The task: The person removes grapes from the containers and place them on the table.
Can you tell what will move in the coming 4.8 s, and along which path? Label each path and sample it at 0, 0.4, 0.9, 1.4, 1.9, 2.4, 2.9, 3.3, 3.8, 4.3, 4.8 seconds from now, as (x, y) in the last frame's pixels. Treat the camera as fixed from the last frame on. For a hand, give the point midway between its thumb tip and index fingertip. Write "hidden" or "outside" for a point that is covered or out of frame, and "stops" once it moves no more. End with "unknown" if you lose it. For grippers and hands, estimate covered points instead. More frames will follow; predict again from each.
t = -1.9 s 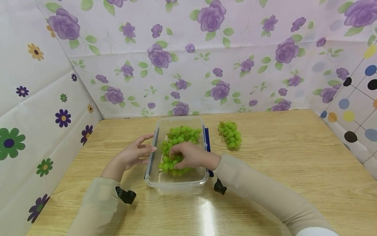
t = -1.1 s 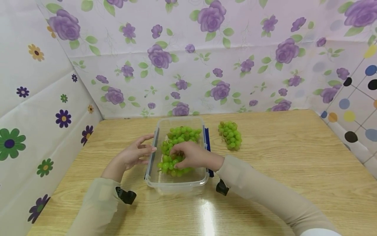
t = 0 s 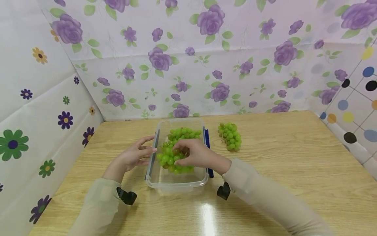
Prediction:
bunch of green grapes: (174, 161) (175, 157) (179, 152) (182, 148) (188, 144) (199, 138) (214, 134) (223, 129) (234, 121) (241, 120) (247, 121)
right hand: (172, 157) (174, 154) (180, 146) (185, 145) (192, 140) (203, 134) (217, 130) (225, 124) (238, 116) (243, 114) (248, 115)

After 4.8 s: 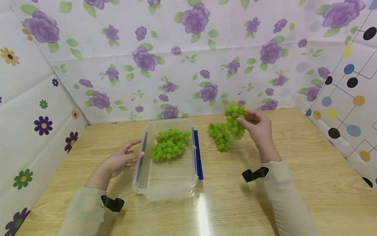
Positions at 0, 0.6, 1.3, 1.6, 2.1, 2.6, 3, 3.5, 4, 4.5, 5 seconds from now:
bunch of green grapes: (235, 120) (238, 124) (240, 129) (240, 130) (240, 130) (240, 131) (240, 130) (235, 130) stops
right hand: (236, 115) (240, 118) (241, 122) (241, 123) (240, 123) (242, 124) (242, 123) (241, 123) (238, 124) (231, 124) (223, 123)

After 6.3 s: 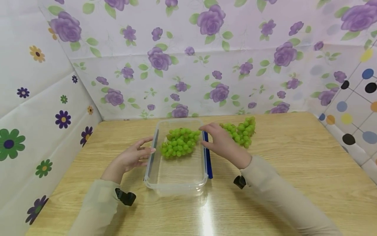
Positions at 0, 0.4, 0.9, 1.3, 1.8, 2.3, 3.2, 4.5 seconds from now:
right hand: (197, 135) (191, 139) (184, 142) (182, 143) (177, 141) (174, 143) (173, 144) (175, 149)

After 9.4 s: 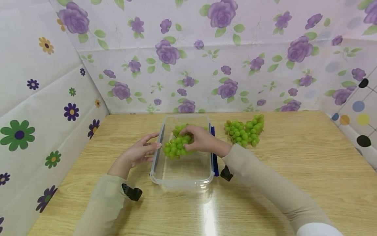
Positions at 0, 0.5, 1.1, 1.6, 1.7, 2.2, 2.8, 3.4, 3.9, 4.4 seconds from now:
bunch of green grapes: (178, 147) (179, 150) (181, 150) (182, 147) (185, 145) (191, 142) (200, 136) (213, 134) (222, 133) (229, 132)
right hand: (180, 140) (180, 142) (183, 142) (186, 139) (188, 138) (194, 135) (204, 129) (217, 127) (225, 126) (233, 126)

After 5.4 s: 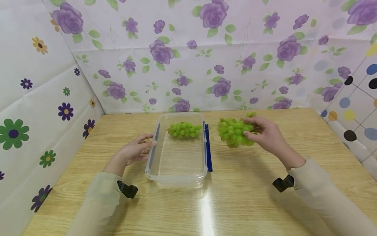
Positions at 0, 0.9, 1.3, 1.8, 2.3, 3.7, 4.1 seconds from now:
bunch of green grapes: (236, 132) (244, 140) (244, 146) (243, 150) (240, 152) (239, 153) (239, 156)
right hand: (240, 126) (247, 137) (248, 143) (245, 147) (241, 150) (238, 155) (237, 158)

